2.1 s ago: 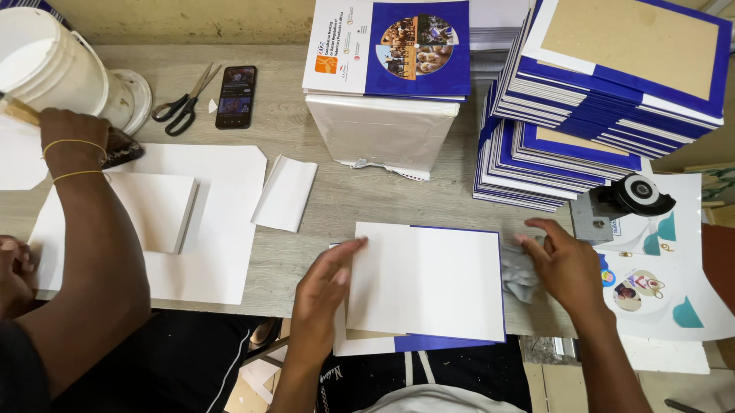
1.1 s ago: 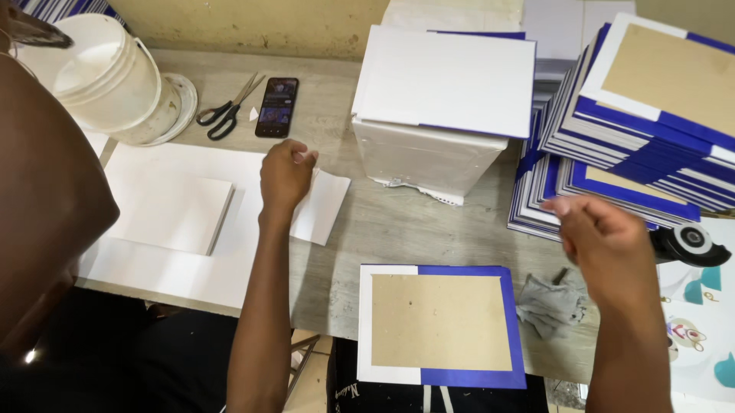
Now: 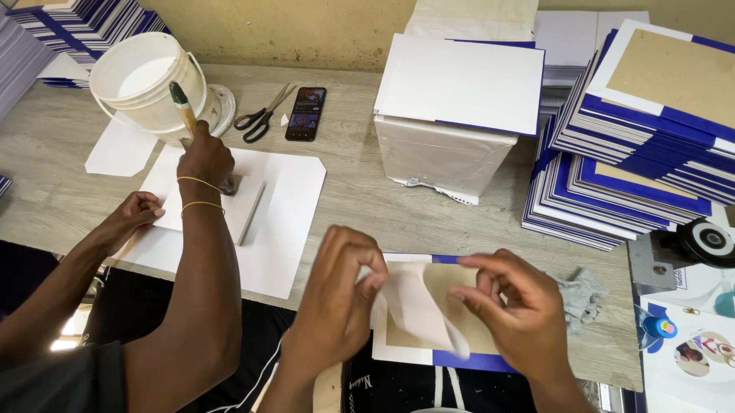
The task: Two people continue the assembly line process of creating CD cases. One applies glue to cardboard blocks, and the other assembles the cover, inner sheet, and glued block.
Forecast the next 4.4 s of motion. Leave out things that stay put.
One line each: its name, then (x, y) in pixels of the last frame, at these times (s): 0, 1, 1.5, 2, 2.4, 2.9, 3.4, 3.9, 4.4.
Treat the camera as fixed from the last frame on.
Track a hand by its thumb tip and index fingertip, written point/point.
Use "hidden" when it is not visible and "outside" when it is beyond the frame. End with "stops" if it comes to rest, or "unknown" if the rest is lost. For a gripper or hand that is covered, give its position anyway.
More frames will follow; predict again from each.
blue and white printed cover board: (450, 310) (450, 310) (464, 295) (468, 289) (474, 313) (499, 338) (504, 346) (473, 354) (491, 349)
white paper liner sheet: (417, 305) (453, 321) (457, 325) (453, 327) (462, 346) (467, 365) stops
left hand: (380, 274)/(379, 283) (381, 279)/(381, 289) (399, 294)/(378, 269) (384, 291)/(373, 262) (381, 306)/(383, 290) (365, 323)/(368, 305) (367, 333)/(368, 312) (370, 330)/(379, 318) (367, 324)/(373, 314)
right hand: (456, 302)/(464, 271) (521, 288)/(532, 300) (516, 294)/(520, 285) (534, 296)/(546, 279) (560, 303)/(553, 309) (578, 331)/(577, 356) (578, 323)/(572, 350) (582, 323)/(574, 344) (581, 332)/(572, 349)

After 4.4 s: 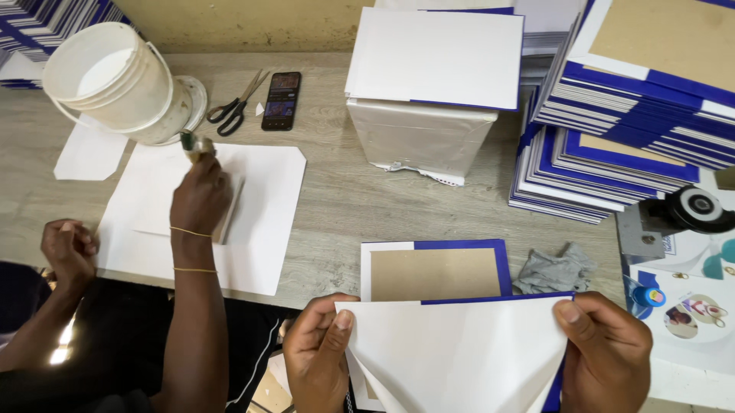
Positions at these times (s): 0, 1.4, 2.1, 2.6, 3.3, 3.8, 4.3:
blue and white printed cover board: (455, 354) (454, 268) (426, 287) (445, 289) (437, 277) (432, 283) (430, 284)
white paper liner sheet: (455, 357) (453, 269) (425, 288) (446, 290) (438, 279) (432, 284) (429, 285)
grey cloth rag: (554, 271) (554, 271) (569, 267) (335, 245) (312, 279) (461, 238) hidden
left hand: (347, 320)/(354, 308) (375, 320)/(381, 280) (451, 356)/(416, 297) (203, 251)/(244, 213) (195, 239)/(225, 203) (195, 231)/(193, 188) (114, 225)/(145, 190)
right hand: (565, 310)/(557, 327) (544, 315)/(533, 292) (565, 267)/(566, 269) (409, 288)/(362, 285) (378, 302)/(346, 299) (515, 281)/(478, 248) unknown

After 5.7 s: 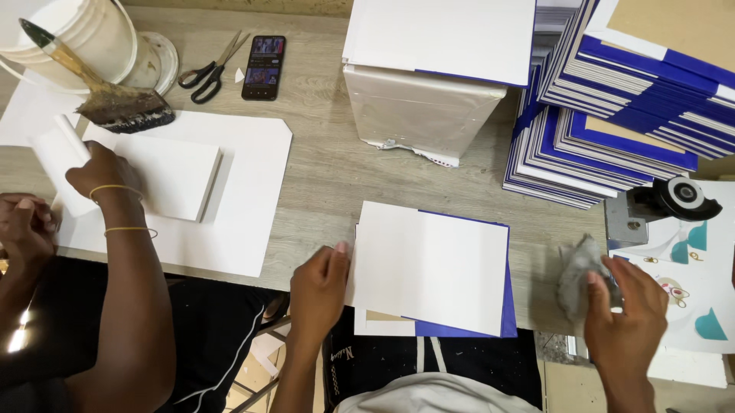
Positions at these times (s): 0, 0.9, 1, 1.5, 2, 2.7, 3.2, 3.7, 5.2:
blue and white cover board with white lining: (440, 34) (440, 34) (440, 34) outside hidden hidden hidden hidden hidden
blue and white printed cover board: (428, 268) (454, 10) (439, 12) (441, 38) (474, 230) (456, 277) (457, 296) (440, 3) (431, 24)
grey cloth rag: (583, 281) (571, 267) stops
stack of finished printed covers: hidden hidden hidden (447, 44) (474, 218) (456, 273) (457, 294) (440, 8) (431, 29)
left hand: (340, 254)/(342, 281) (340, 39)/(336, 0) (338, 35)/outside (373, 43)/(371, 28) (374, 244)/(358, 191) (379, 287)/(379, 278) (371, 312)/(369, 303) outside (414, 24)/(398, 0)
right hand: (591, 289)/(604, 269) (577, 64)/(591, 50) (520, 79)/(536, 44) (494, 76)/(508, 40) (528, 253)/(537, 224) (514, 285)/(523, 272) (527, 307)/(527, 295) outside (450, 37)/(472, 1)

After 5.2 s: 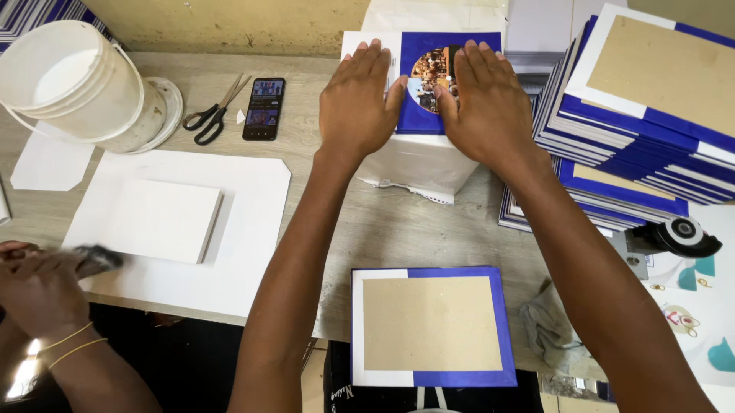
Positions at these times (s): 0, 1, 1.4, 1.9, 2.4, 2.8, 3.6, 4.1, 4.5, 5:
left hand: (404, 85)/(389, 60) (339, 325)/(349, 281) (354, 318)/(355, 293) (354, 314)/(352, 280) (337, 325)/(351, 283) (337, 327)/(349, 283) (343, 321)/(347, 278) (341, 324)/(350, 288) (345, 297)/(356, 263) (356, 295)/(366, 278)
right hand: (440, 96)/(460, 60) (512, 318)/(499, 283) (506, 314)/(478, 284) (500, 315)/(478, 285) (511, 318)/(476, 290) (510, 319)/(475, 292) (510, 317)/(474, 295) (509, 316)/(475, 286) (507, 296)/(483, 261) (489, 291)/(472, 272)

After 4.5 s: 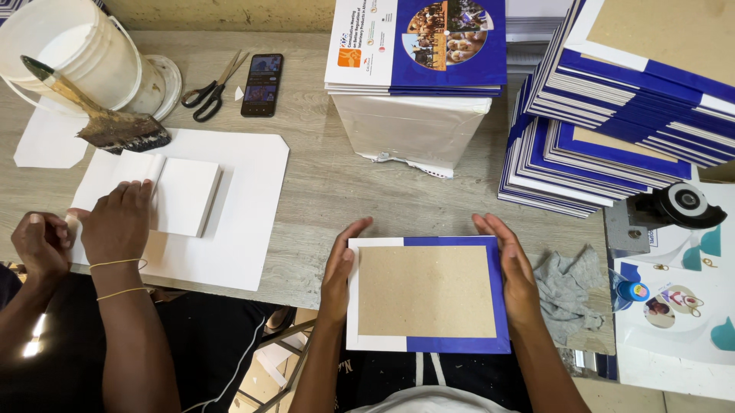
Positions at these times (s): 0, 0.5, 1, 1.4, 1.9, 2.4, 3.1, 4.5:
white paper liner sheet: hidden hidden hidden (318, 199) (324, 208) (316, 202) (327, 384) (427, 298)
left hand: (347, 259)/(359, 229) (359, 260)/(369, 245) (324, 277)/(336, 241) (340, 286)/(346, 248) (335, 198)/(347, 191) (341, 216)/(346, 215) (316, 378)/(325, 384) (360, 273)/(345, 250)
right hand: (510, 257)/(487, 227) (493, 254)/(476, 238) (547, 271)/(504, 238) (524, 285)/(489, 257) (511, 281)/(496, 259) (507, 281)/(494, 259) (502, 367)/(507, 345) (495, 262)/(500, 255)

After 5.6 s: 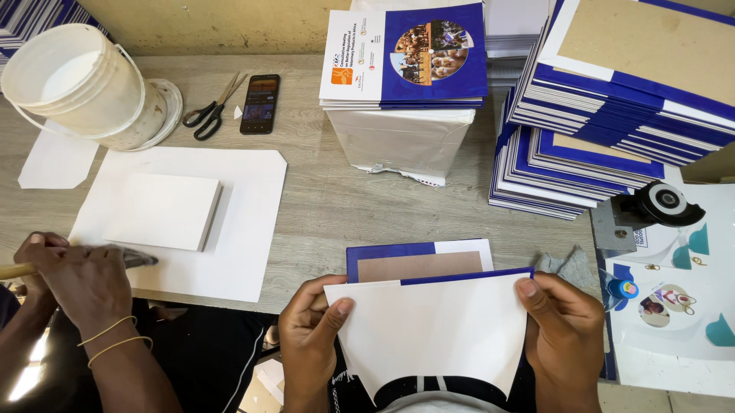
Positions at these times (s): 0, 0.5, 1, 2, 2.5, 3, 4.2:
blue and white cover board with tan centre: (430, 329) (437, 335) (442, 346) (446, 349) (443, 351) (435, 339) (421, 263)
white paper liner sheet: (430, 334) (436, 340) (443, 350) (448, 352) (444, 354) (435, 341) (421, 264)
left hand: (349, 305)/(346, 288) (355, 317)/(346, 302) (351, 318)/(355, 313) (350, 319)/(353, 310) (341, 325)/(348, 309) (330, 310)/(341, 299) (336, 302)/(361, 290)
right hand: (521, 286)/(520, 302) (537, 289)/(532, 316) (544, 291)/(538, 316) (548, 299)/(549, 329) (551, 308)/(549, 333) (542, 295)/(540, 327) (506, 292)/(487, 300)

